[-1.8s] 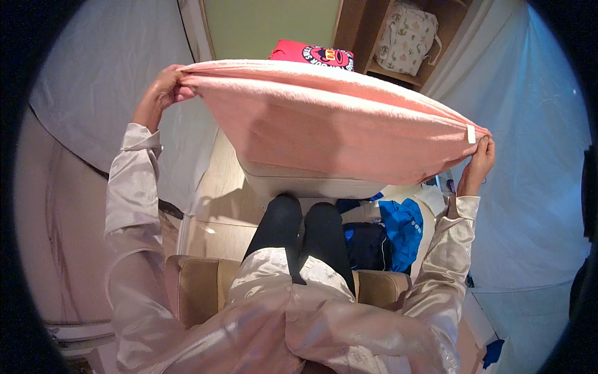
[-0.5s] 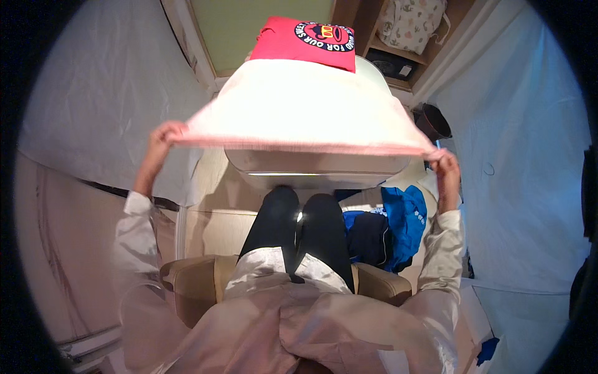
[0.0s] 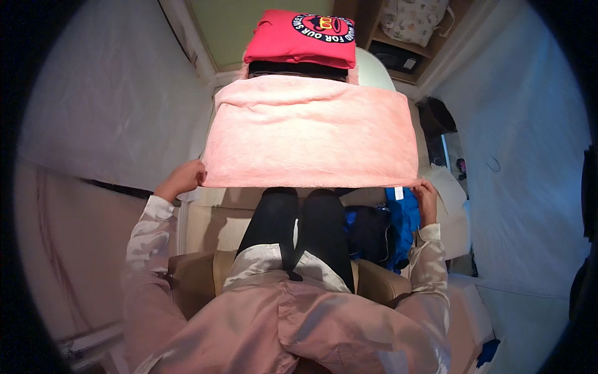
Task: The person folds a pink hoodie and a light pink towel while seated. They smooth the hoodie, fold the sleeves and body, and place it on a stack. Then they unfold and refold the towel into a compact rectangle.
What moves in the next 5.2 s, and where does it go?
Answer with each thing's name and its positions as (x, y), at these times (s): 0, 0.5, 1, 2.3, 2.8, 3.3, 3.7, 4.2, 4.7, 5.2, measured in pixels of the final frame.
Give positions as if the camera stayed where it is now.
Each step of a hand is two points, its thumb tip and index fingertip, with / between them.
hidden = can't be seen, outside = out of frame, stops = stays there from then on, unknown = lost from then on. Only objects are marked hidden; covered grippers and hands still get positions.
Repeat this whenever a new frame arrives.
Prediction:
light pink towel: (311, 133) (316, 136) (329, 129) (341, 129) (335, 133) (336, 126) (333, 128) (329, 134) stops
left hand: (197, 180)/(201, 179) (310, 162)/(318, 140) (347, 126)/(349, 113) (384, 102)/(387, 87) (377, 116)/(382, 116) (379, 116)/(383, 112) (376, 115)/(381, 109) (383, 110)/(385, 103) (386, 113)/(387, 102) (387, 114)/(386, 106)
right hand: (416, 185)/(415, 181) (411, 178)/(404, 176) (423, 130)/(424, 128) (415, 119)/(422, 113) (416, 118)/(411, 117) (394, 123)/(393, 114) (401, 121)/(398, 118) (414, 108)/(419, 104) (405, 112)/(412, 106) (412, 111)/(411, 110)

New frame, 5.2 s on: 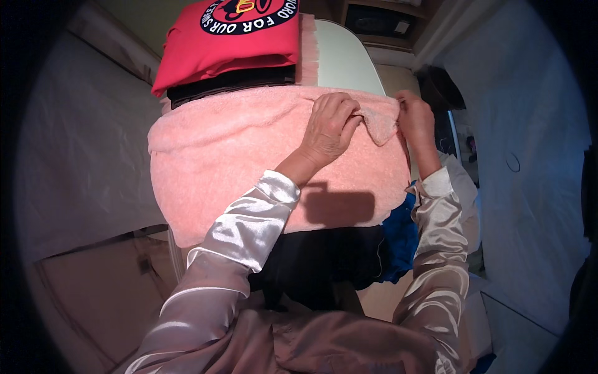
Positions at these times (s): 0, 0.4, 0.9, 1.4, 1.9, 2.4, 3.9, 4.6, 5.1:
light pink towel: (279, 160) (280, 160) (274, 159) (273, 156) (252, 159) (253, 163) (215, 183) (225, 171) (234, 166)
left hand: (358, 119)/(355, 109) (360, 114)/(355, 107) (356, 107)/(354, 92) (147, 147)/(146, 152) (144, 122)/(150, 115) (143, 153)/(153, 129) (168, 162)/(184, 152) (147, 133)/(148, 125) (163, 135)/(159, 120)
right hand: (402, 101)/(401, 99) (403, 98)/(404, 90) (397, 99)/(399, 92) (389, 98)/(401, 88) (408, 95)/(415, 100) (416, 94)/(418, 87) (193, 181)/(177, 177) (189, 101)/(193, 95) (198, 107)/(200, 100)

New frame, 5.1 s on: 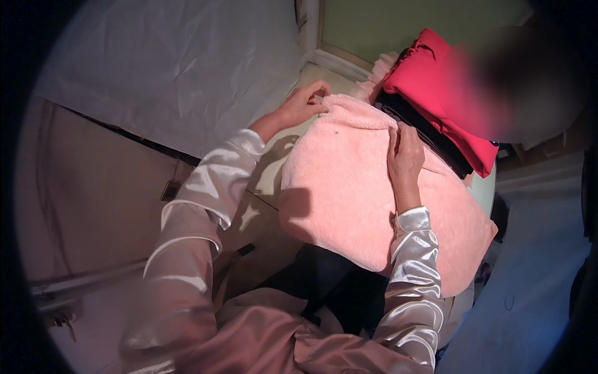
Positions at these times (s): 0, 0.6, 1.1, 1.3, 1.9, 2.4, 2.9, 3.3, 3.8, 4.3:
light pink towel: (381, 196) (381, 190) (381, 186) (381, 190) (384, 197) (389, 204) (396, 209) (400, 209) (402, 214) (387, 202)
left hand: (327, 108)/(332, 91) (334, 70)/(338, 75) (340, 86)/(338, 84) (334, 96)/(331, 93) (325, 87)/(321, 85) (320, 89)/(320, 80) (286, 156)/(294, 162) (265, 164)/(270, 158) (267, 154)/(267, 147) (265, 161)/(269, 148)
right hand: (393, 128)/(399, 125) (395, 128)/(400, 126) (398, 129)/(404, 126) (393, 129)/(400, 119) (401, 139)/(407, 128) (419, 174)/(435, 157) (461, 239)/(475, 231) (459, 267)/(453, 259) (452, 276)/(448, 269) (452, 279)/(456, 282)

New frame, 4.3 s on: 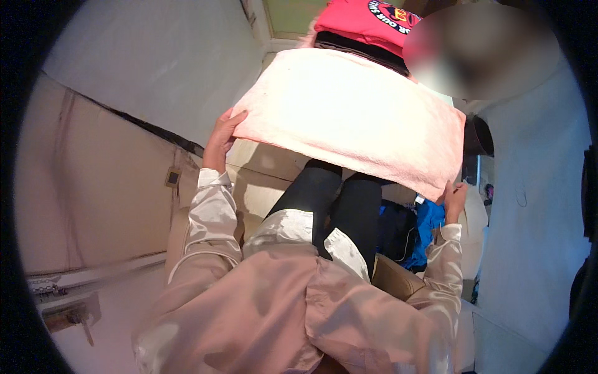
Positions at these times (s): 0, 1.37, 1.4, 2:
light pink towel: (350, 117) (388, 114) stops
left hand: (246, 111)/(248, 106) (376, 156)/(394, 137) (375, 160)/(394, 140) (362, 167)/(374, 132)
right hand: (450, 182)/(455, 185) (355, 91)/(357, 82) (357, 91)/(358, 81) (370, 93)/(366, 85)

